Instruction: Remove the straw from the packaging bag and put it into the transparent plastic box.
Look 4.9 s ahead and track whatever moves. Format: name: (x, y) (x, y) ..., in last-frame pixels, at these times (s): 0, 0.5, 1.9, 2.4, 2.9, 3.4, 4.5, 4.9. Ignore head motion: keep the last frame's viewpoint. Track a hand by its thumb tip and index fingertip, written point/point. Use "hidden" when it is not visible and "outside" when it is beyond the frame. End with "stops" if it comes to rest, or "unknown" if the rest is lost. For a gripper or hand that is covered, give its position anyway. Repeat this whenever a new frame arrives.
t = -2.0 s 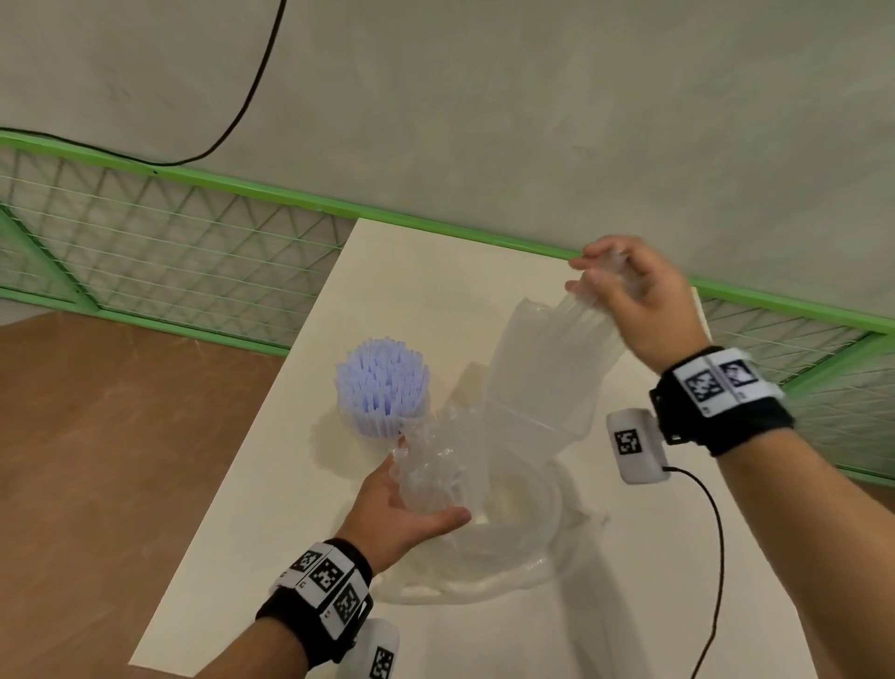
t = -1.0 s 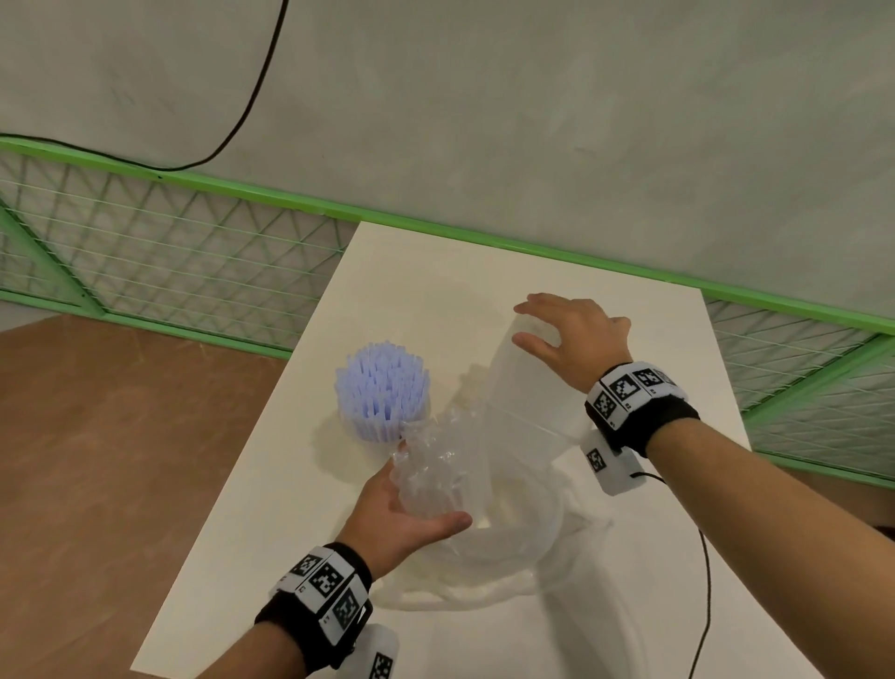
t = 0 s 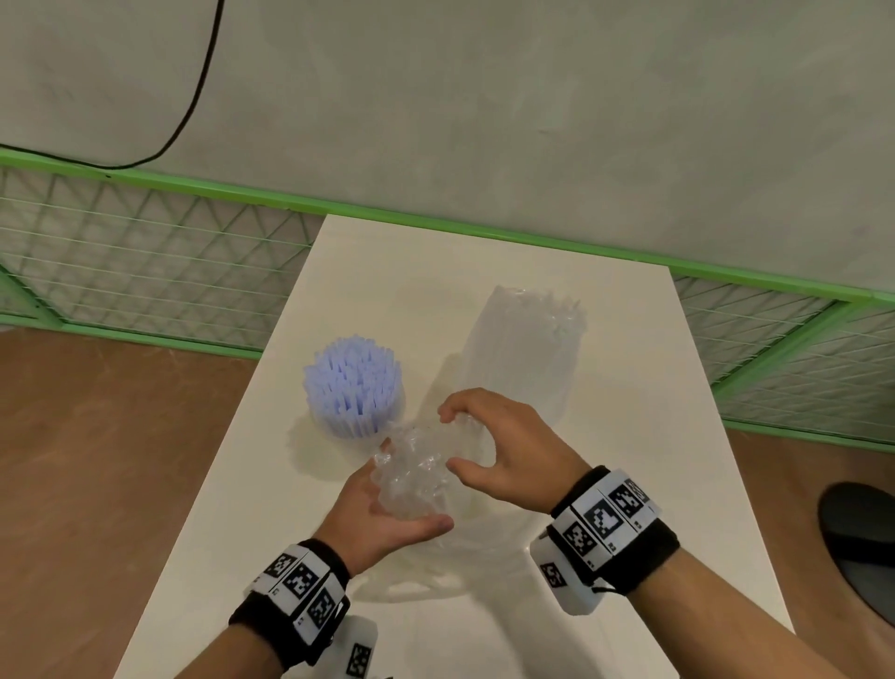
large bundle of clear straws: (425, 465) (412, 466) (413, 464) (411, 464) (411, 464) (410, 465) (408, 472) (402, 471)
small bunch of clear straws: hidden (481, 439) (628, 287) hidden hidden hidden hidden hidden
right hand: (450, 459)/(440, 417) (445, 442)/(451, 424) (688, 152)/(700, 167) (493, 325)/(482, 305) (477, 346)/(466, 326) (488, 332)/(474, 309) (447, 494)/(425, 443) (436, 487)/(445, 466)

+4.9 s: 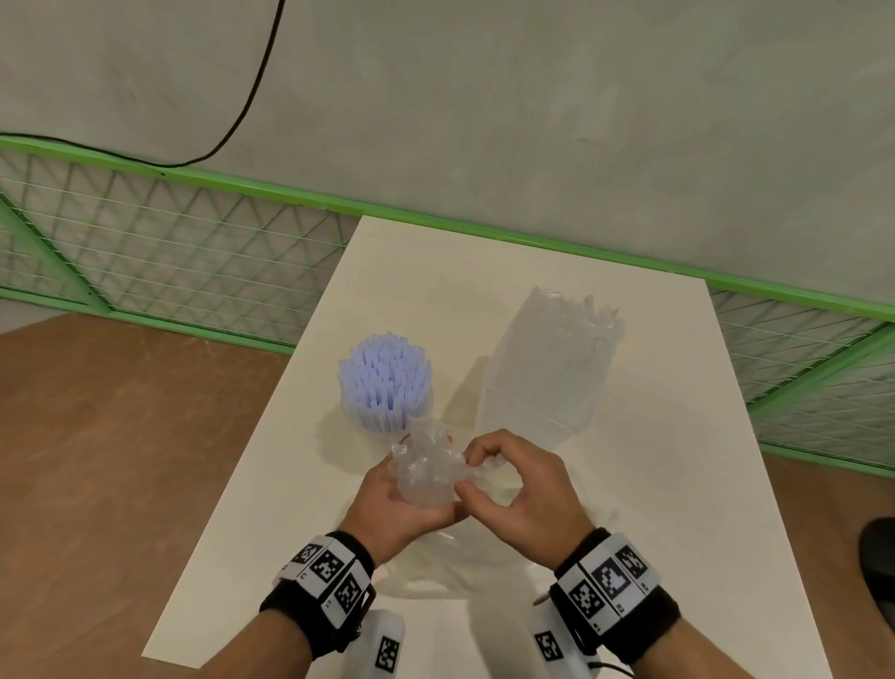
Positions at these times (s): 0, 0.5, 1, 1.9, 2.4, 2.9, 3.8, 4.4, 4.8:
small bunch of clear straws: (489, 476) (502, 471) (526, 451) (561, 345) hidden hidden hidden hidden hidden
right hand: (461, 485)/(472, 465) (479, 464)/(482, 454) (496, 453)/(504, 437) (558, 332)/(556, 304) (510, 393)/(513, 332) (506, 349)/(524, 304) (517, 381)/(518, 321) (533, 346)/(548, 293) (531, 338)/(536, 289)

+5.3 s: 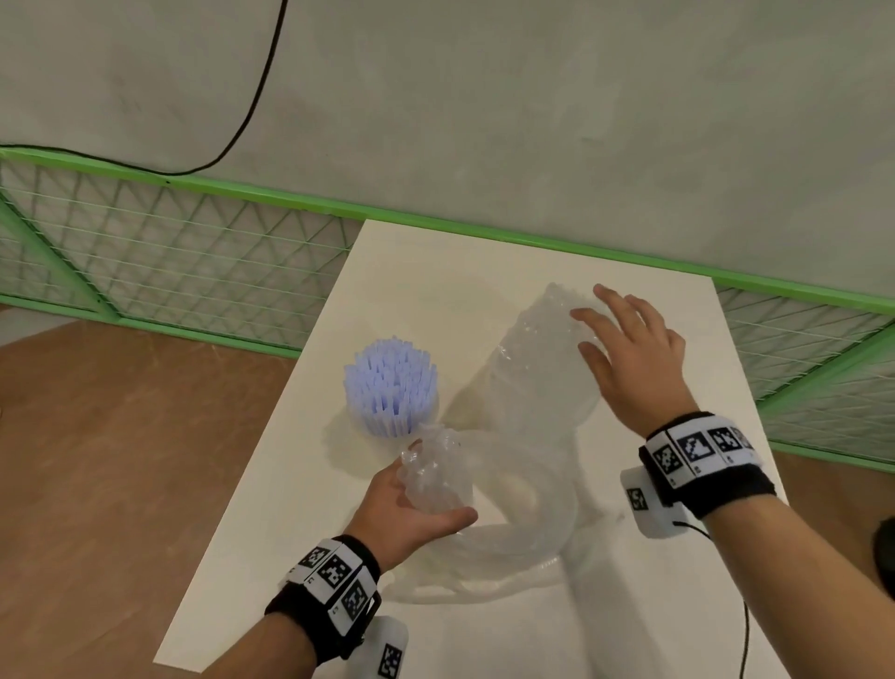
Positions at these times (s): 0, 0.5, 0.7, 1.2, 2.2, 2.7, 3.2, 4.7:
small bunch of clear straws: hidden hidden hidden hidden (525, 453) (656, 307) hidden hidden
left hand: (473, 516)/(455, 453) (473, 517)/(455, 453) (473, 517)/(453, 453) (475, 509)/(455, 449) (480, 504)/(467, 452) (475, 495)/(463, 452) (471, 494)/(460, 453) (474, 496)/(480, 467)
right hand: (586, 345)/(578, 318) (499, 384)/(502, 338) (506, 345)/(507, 327) (483, 424)/(468, 362) (488, 448)/(503, 436) (716, 209)/(745, 194) (546, 333)/(540, 311) (473, 476)/(481, 467)

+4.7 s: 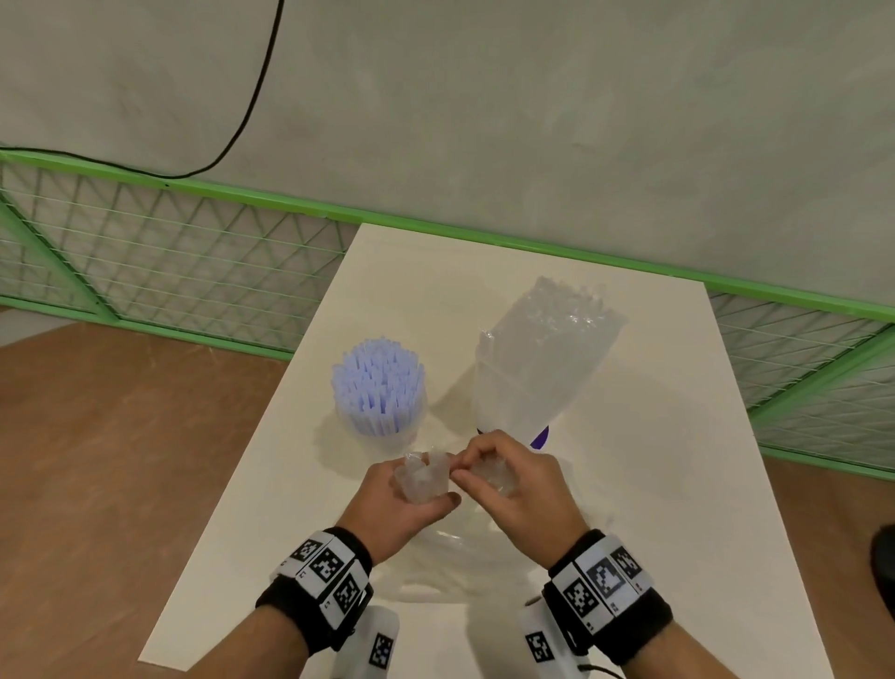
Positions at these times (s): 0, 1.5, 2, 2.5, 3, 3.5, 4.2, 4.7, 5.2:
large bundle of clear straws: (422, 476) (431, 456) (427, 459) (428, 465) (430, 465) (432, 466) (514, 410) (637, 328) (563, 369)
small bunch of clear straws: (492, 475) (563, 334) hidden hidden hidden hidden hidden hidden hidden
left hand: (459, 495)/(465, 467) (459, 464)/(461, 467) (457, 465)/(456, 469) (458, 471)/(460, 471) (457, 470)/(459, 472) (462, 476)/(464, 470) (469, 490)/(473, 438) (498, 391)/(505, 354) (502, 389)/(518, 385)
right hand: (457, 475)/(465, 465) (553, 300)/(560, 292) (518, 382)/(517, 331) (483, 332)/(490, 327) (505, 330)/(509, 304) (474, 349)/(468, 322) (520, 346)/(529, 348) (711, 206)/(712, 219) (553, 325)/(556, 329)

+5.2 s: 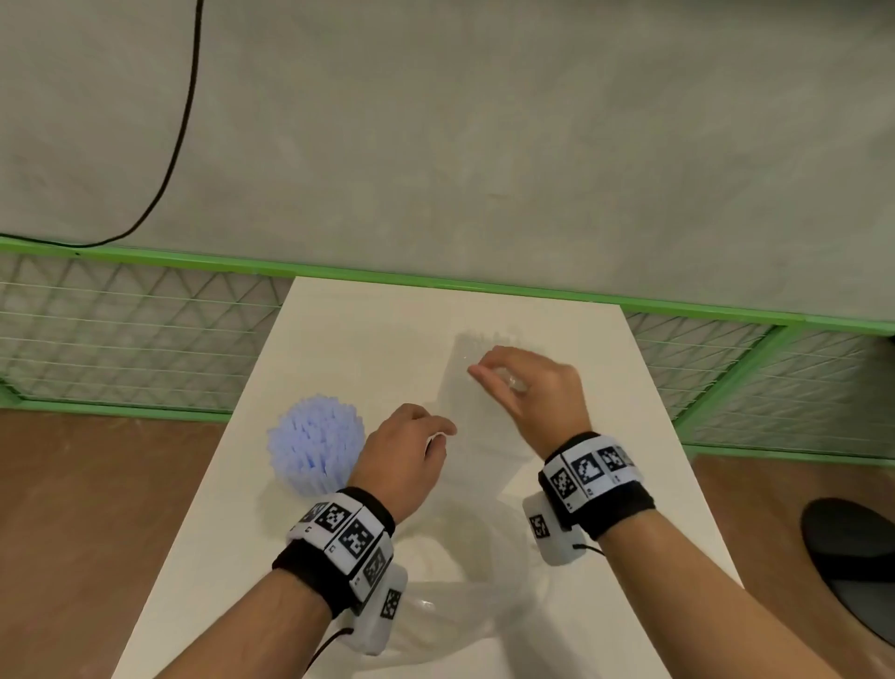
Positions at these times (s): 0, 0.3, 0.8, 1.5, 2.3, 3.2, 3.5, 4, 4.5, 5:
left hand: (440, 432)/(455, 425) (458, 435)/(463, 377) (444, 481)/(469, 413) (456, 425)/(458, 393) (475, 380)/(471, 331) (482, 356)/(481, 323) (477, 381)/(479, 341) (494, 414)/(483, 348) (480, 364)/(476, 331) (398, 560)/(404, 555)
right hand: (477, 367)/(483, 369) (491, 414)/(491, 367) (506, 470)/(510, 418) (478, 392)/(482, 355) (491, 362)/(517, 336) (505, 373)/(496, 332) (498, 381)/(499, 342) (505, 392)/(488, 355) (488, 371)/(493, 339) (532, 506)/(528, 496)

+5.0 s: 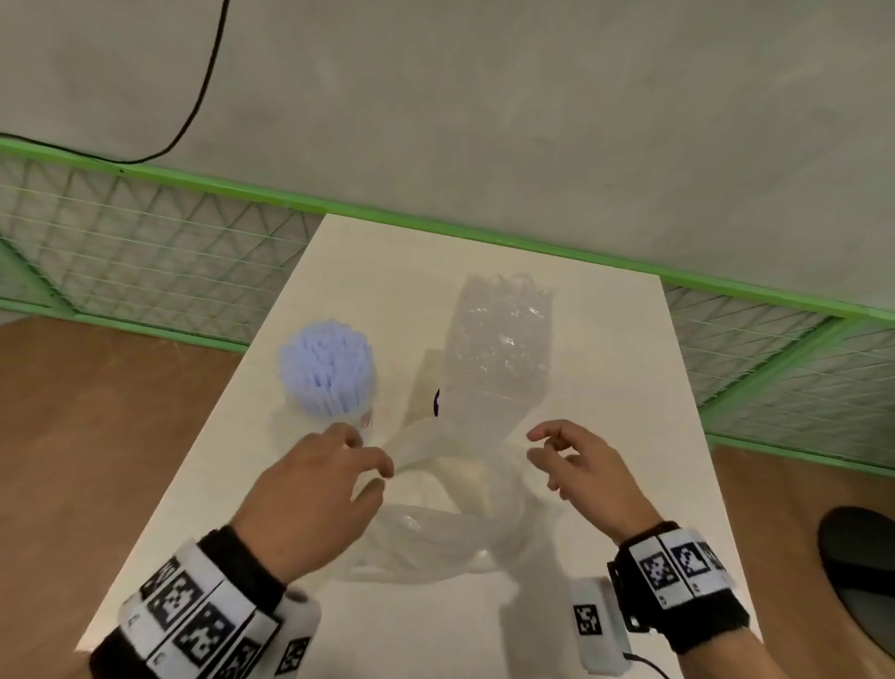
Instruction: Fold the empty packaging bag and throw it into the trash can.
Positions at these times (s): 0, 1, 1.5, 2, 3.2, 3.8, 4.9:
translucent plastic packaging bag: (445, 511) (390, 517) (436, 503) (499, 428) (519, 386) (501, 342) (517, 397)
left hand: (389, 479)/(397, 477) (411, 500)/(424, 480) (397, 426)/(375, 418) (361, 305)/(298, 305) (442, 463)/(468, 269) (538, 401)/(476, 251) (496, 434)/(491, 265)
right hand: (531, 452)/(528, 442) (432, 470)/(416, 462) (566, 482)/(561, 468) (745, 399)/(692, 368) (557, 394)/(632, 345) (549, 405)/(530, 364) (660, 334)/(717, 199)

